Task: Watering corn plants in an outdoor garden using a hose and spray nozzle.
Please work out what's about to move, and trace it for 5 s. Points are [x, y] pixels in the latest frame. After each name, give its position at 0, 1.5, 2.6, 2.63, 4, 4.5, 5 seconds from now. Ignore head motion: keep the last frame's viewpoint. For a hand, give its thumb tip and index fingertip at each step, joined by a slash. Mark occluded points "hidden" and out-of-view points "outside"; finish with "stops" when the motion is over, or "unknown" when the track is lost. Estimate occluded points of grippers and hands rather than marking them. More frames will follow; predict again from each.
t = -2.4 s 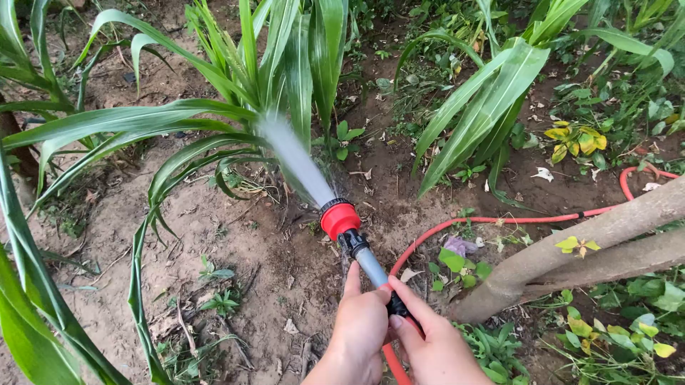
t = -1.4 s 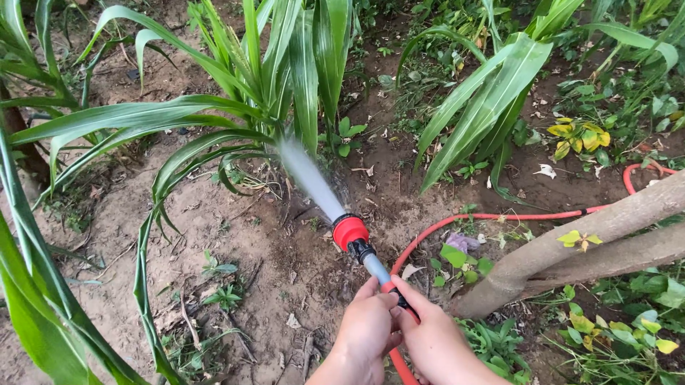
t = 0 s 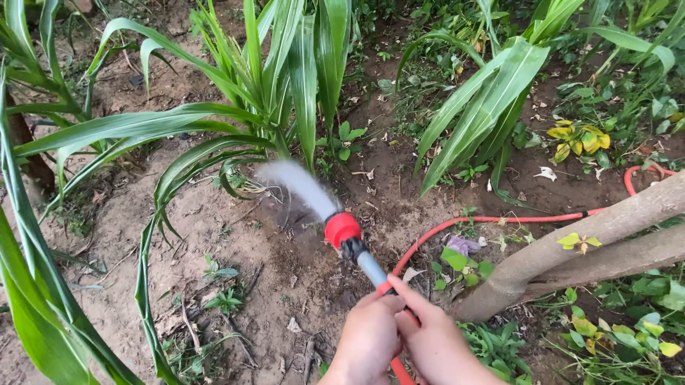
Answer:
red garden hose with spray nozzle: [366, 262] [368, 249] [396, 248] [398, 244] [474, 101] [456, 143] [439, 188]
left hand: [394, 302]/[406, 295] [413, 298]/[416, 283] [435, 292]/[435, 280] [438, 289]/[439, 275] [524, 155]/[484, 137] [498, 190]/[477, 175] [477, 229]/[462, 221]
right hand: [401, 318]/[389, 280] [402, 315]/[394, 272] [425, 309]/[416, 271] [429, 304]/[419, 267] [504, 161]/[485, 128] [483, 195]/[468, 169] [466, 231]/[453, 208]

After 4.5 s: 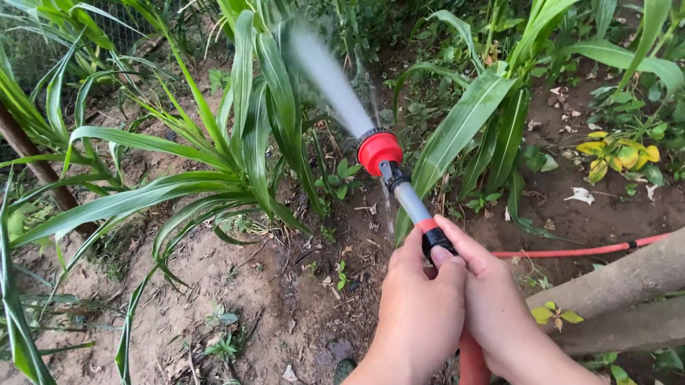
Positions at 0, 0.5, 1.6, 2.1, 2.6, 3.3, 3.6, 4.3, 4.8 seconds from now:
red garden hose with spray nozzle: [406, 195] [400, 242] [381, 227] [385, 237] [391, 251] [394, 266] [396, 271] [395, 241] [386, 209]
left hand: [446, 257]/[434, 231] [435, 298]/[430, 280] [420, 306]/[395, 272] [427, 314]/[400, 276] [427, 310]/[406, 286] [417, 304]/[421, 300] [417, 305]/[426, 303] [417, 284]/[423, 278] [419, 270]/[415, 251]
right hand: [440, 257]/[431, 219] [432, 294]/[425, 261] [413, 307]/[411, 255] [415, 310]/[413, 264] [422, 315]/[418, 275] [420, 318]/[416, 286] [421, 319]/[418, 290] [425, 301]/[421, 265] [419, 287]/[419, 242]

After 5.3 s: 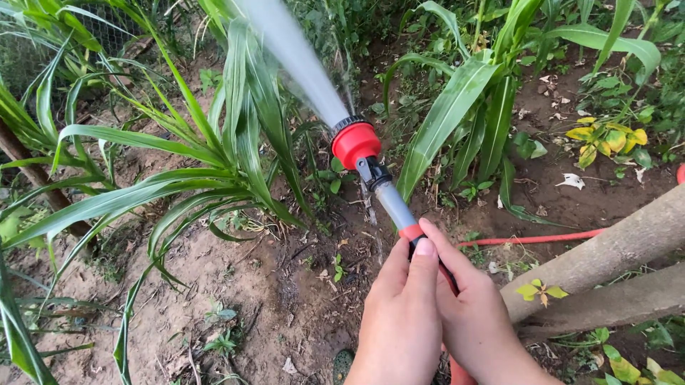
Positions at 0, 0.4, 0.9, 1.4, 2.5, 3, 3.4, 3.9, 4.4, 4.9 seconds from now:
red garden hose with spray nozzle: [389, 197] [392, 207] [396, 217] [394, 227] [396, 265] [402, 266] [396, 158] outside outside outside
left hand: [425, 251]/[421, 240] [428, 257]/[426, 248] [428, 260]/[431, 256] [424, 266]/[430, 265] [418, 294]/[424, 293] [422, 295]/[434, 303] [429, 215]/[426, 195] [455, 127]/[463, 123] [441, 81]/[456, 91] [416, 77]/[443, 87]
right hand: [425, 270]/[422, 228] [427, 275]/[423, 237] [428, 276]/[423, 243] [424, 285]/[419, 250] [422, 314]/[417, 281] [431, 325]/[422, 284] [424, 211]/[421, 175] [446, 15]/outside outside outside

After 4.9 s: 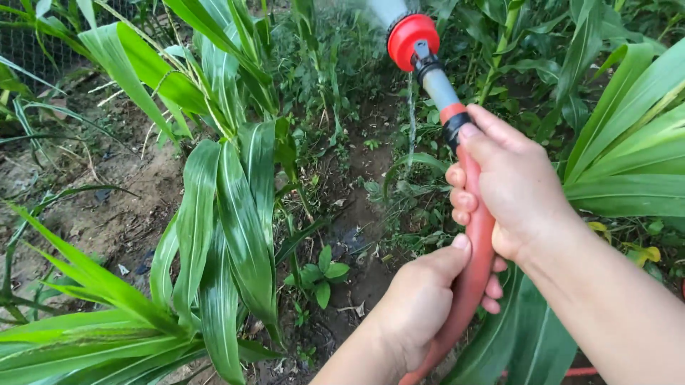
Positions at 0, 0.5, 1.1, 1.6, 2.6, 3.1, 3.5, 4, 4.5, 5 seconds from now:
red garden hose with spray nozzle: [438, 87] [424, 119] [406, 161] [404, 187] [384, 215] [392, 166] [387, 133] [402, 94] [438, 35] [420, 12]
left hand: [458, 238]/[499, 266] [447, 249]/[480, 275] [431, 276]/[461, 300] [427, 293]/[456, 325] [415, 300]/[445, 326] [409, 264]/[442, 283] [402, 247]/[434, 263] [424, 238]/[453, 252] [455, 206]/[489, 226] [443, 144]/[476, 177]
right hand: [467, 132]/[469, 100] [449, 157]/[450, 131] [429, 193]/[428, 174] [427, 218]/[426, 200] [407, 235]/[401, 224] [409, 191]/[409, 173] [404, 165]/[402, 144] [425, 140]/[424, 109] [468, 88]/[467, 53] [448, 47]/[448, 26]

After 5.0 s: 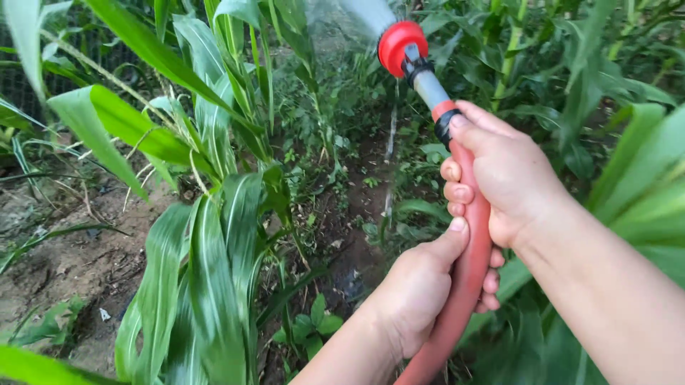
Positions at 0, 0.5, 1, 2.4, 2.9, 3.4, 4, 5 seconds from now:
red garden hose with spray nozzle: [429, 89] [412, 150] [430, 74] [474, 27] [466, 44] [454, 63] [451, 82] [434, 111]
left hand: [457, 219]/[495, 259] [430, 212]/[456, 239] [434, 165]/[459, 191] [468, 158]/[490, 179] [466, 167]/[490, 193] [460, 177]/[483, 202] [459, 185]/[482, 211] [448, 196]/[473, 225]
right hand: [459, 125]/[455, 98] [429, 164]/[417, 161] [446, 97]/[439, 109] [493, 59]/[481, 73] [487, 74]/[475, 86] [475, 92]/[468, 106] [474, 105]/[466, 121] [455, 128]/[448, 143]

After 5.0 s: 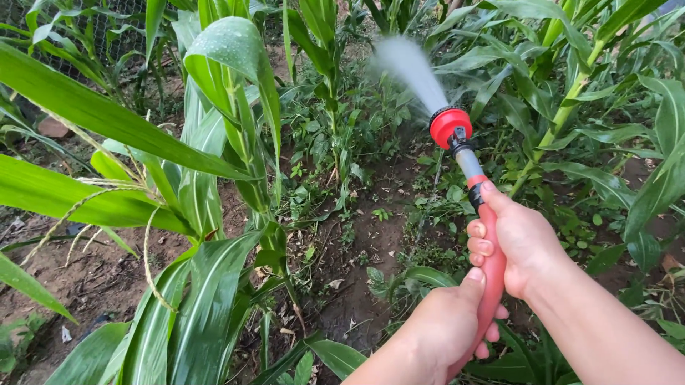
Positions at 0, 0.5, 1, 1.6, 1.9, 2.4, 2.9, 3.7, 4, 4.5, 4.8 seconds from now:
red garden hose with spray nozzle: [468, 163] [458, 177] [450, 192] [434, 209] [426, 223] [435, 229] [439, 228] [452, 200] [470, 184] [516, 122] [522, 112]
left hand: [472, 270]/[501, 316] [463, 278]/[490, 323] [455, 290]/[481, 335] [446, 291]/[472, 340] [445, 300]/[468, 346] [455, 306]/[474, 356] [455, 314]/[475, 364] [463, 306]/[487, 348] [475, 303]/[500, 345] [495, 284]/[517, 325] [494, 286]/[516, 322]
right hand: [490, 187]/[479, 203] [479, 198]/[474, 220] [469, 213]/[465, 234] [453, 226]/[452, 247] [445, 237]/[444, 258] [453, 245]/[450, 263] [458, 246]/[457, 268] [471, 221]/[469, 246] [488, 210]/[479, 227] [531, 172]/[514, 181] [536, 168]/[517, 166]

